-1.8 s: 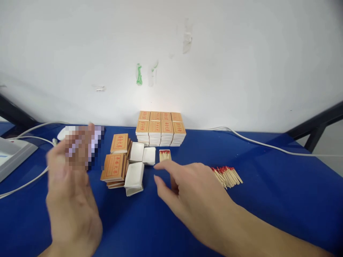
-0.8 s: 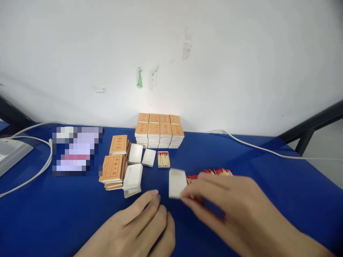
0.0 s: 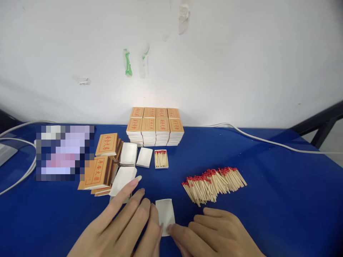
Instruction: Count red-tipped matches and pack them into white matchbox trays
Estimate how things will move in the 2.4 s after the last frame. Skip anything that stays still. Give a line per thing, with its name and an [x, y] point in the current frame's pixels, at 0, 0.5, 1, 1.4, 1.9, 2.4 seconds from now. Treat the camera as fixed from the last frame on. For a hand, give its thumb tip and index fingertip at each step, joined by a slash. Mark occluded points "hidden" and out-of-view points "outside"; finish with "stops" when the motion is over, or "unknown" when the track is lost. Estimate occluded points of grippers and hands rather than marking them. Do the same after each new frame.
empty white matchbox tray: [165, 216] [168, 220] [173, 232] [172, 236] [172, 232] [173, 228]
empty white matchbox tray: [144, 157] [144, 157] [146, 153] [126, 157] [122, 180] [123, 177]
left hand: [154, 227]/[154, 209] [168, 249]/[171, 230] outside/[169, 247] outside/[173, 250] outside/[169, 256] outside/[171, 253]
right hand: [177, 227]/[172, 230] [172, 183]/[167, 179] [152, 162]/[154, 167] [132, 167]/[135, 173] [135, 192]/[134, 201] [164, 159]/[165, 157]

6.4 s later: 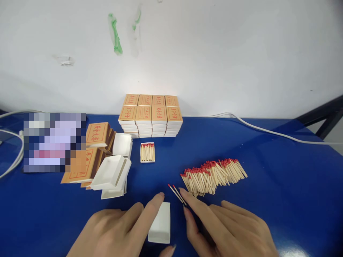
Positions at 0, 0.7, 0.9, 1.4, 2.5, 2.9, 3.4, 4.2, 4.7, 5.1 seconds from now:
small bunch of red-tipped matches: [177, 194] [174, 194] [174, 194] [174, 194] [172, 195] [169, 189] stops
left hand: [166, 238]/[164, 196] [171, 240]/[168, 192] [172, 242]/[168, 191] [170, 246]/[165, 193] [172, 235]/[168, 189] [173, 251]/[164, 200] [170, 243]/[165, 192] [174, 249]/[165, 188] [173, 251]/[166, 189] [171, 252]/[165, 190]
right hand: [193, 207]/[184, 192] [190, 206]/[184, 203] [192, 206]/[182, 192] [192, 209]/[180, 193] [188, 210]/[180, 195] [182, 201]/[177, 190] [185, 207]/[177, 194] [193, 207]/[185, 187] [191, 215]/[187, 185] [187, 215]/[180, 184]

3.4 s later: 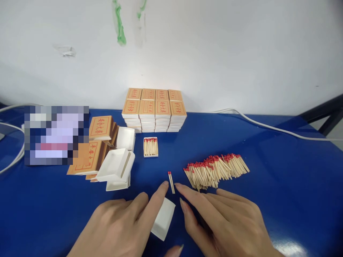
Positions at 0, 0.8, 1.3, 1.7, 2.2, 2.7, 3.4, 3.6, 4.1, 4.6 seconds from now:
left hand: [174, 233]/[168, 185] [178, 238]/[169, 181] [177, 240]/[169, 182] [175, 241]/[169, 183] [174, 236]/[169, 182] [177, 241]/[170, 182] stops
right hand: [189, 199]/[181, 186] [196, 199]/[188, 180] [194, 207]/[190, 178] [190, 207]/[183, 177] [189, 207]/[181, 179] [185, 213]/[178, 179] [192, 213]/[180, 190] [191, 214]/[178, 198] [194, 210]/[184, 187] [191, 203]/[188, 172]

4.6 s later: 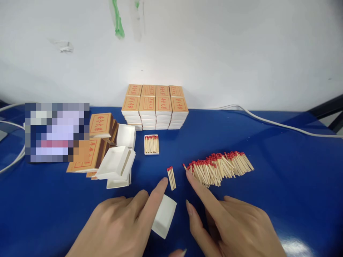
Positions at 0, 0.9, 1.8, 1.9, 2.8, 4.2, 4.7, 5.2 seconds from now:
few red-tipped matches: hidden hidden hidden hidden hidden [194, 185] [191, 186] [186, 185]
left hand: [176, 238]/[171, 181] [177, 234]/[168, 182] [177, 236]/[168, 182] [178, 236]/[168, 181] [178, 238]/[168, 182] [175, 233]/[166, 183] [175, 231]/[168, 182] [172, 230]/[167, 182]
right hand: [193, 201]/[190, 170] [193, 203]/[185, 171] [198, 189]/[199, 195] [197, 185]/[199, 194] [198, 191]/[192, 180] [202, 192]/[201, 184] [204, 195]/[201, 186] [199, 191]/[199, 187]

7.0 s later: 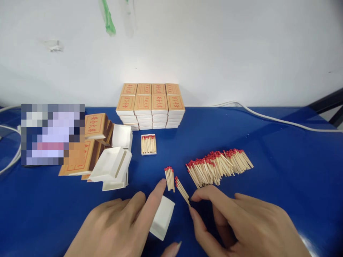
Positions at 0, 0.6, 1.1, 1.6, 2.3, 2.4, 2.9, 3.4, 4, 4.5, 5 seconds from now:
small bunch of red-tipped matches: [170, 179] [170, 179] [170, 179] [170, 179] [163, 176] stops
few red-tipped matches: [182, 190] [181, 188] [180, 188] [180, 189] [172, 174] [172, 172] [172, 171] [170, 169] hidden hidden hidden
left hand: [173, 229]/[165, 182] [171, 231]/[165, 183] [172, 232]/[165, 184] [173, 234]/[165, 185] [166, 227]/[161, 182] [166, 225]/[159, 181] [167, 236]/[167, 183] [164, 233]/[166, 181] [165, 240]/[163, 191] [164, 234]/[162, 188] [165, 235]/[163, 184]
right hand: [195, 204]/[195, 199] [194, 199]/[197, 208] [194, 199]/[192, 196] [183, 206]/[191, 194] [183, 184]/[190, 187] [183, 182]/[190, 185] [185, 181]/[187, 176] [184, 170]/[186, 177] [172, 168]/[177, 174] [174, 171]/[178, 176] [174, 161]/[172, 163]

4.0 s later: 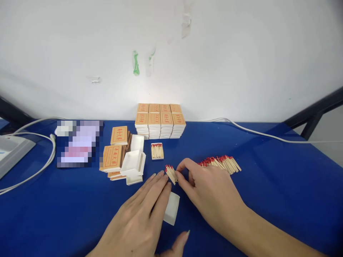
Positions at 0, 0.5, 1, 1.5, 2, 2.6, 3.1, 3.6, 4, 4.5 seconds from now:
empty white matchbox tray: [170, 208] [170, 208] [170, 208] [170, 208] [172, 209] [173, 216] stops
left hand: [176, 222]/[173, 185] [175, 218]/[172, 182] [175, 221]/[173, 179] [176, 220]/[173, 183] [176, 221]/[177, 196] [177, 221]/[176, 196] [177, 216]/[172, 183] [180, 222]/[173, 186] stops
right hand: [178, 170]/[182, 176] [179, 172]/[182, 177] [179, 165]/[178, 167] [180, 170]/[178, 172] [173, 164]/[167, 169] [175, 164]/[169, 169] [183, 174]/[183, 184] [180, 169]/[175, 169] [179, 171]/[173, 175] [183, 172]/[178, 177]

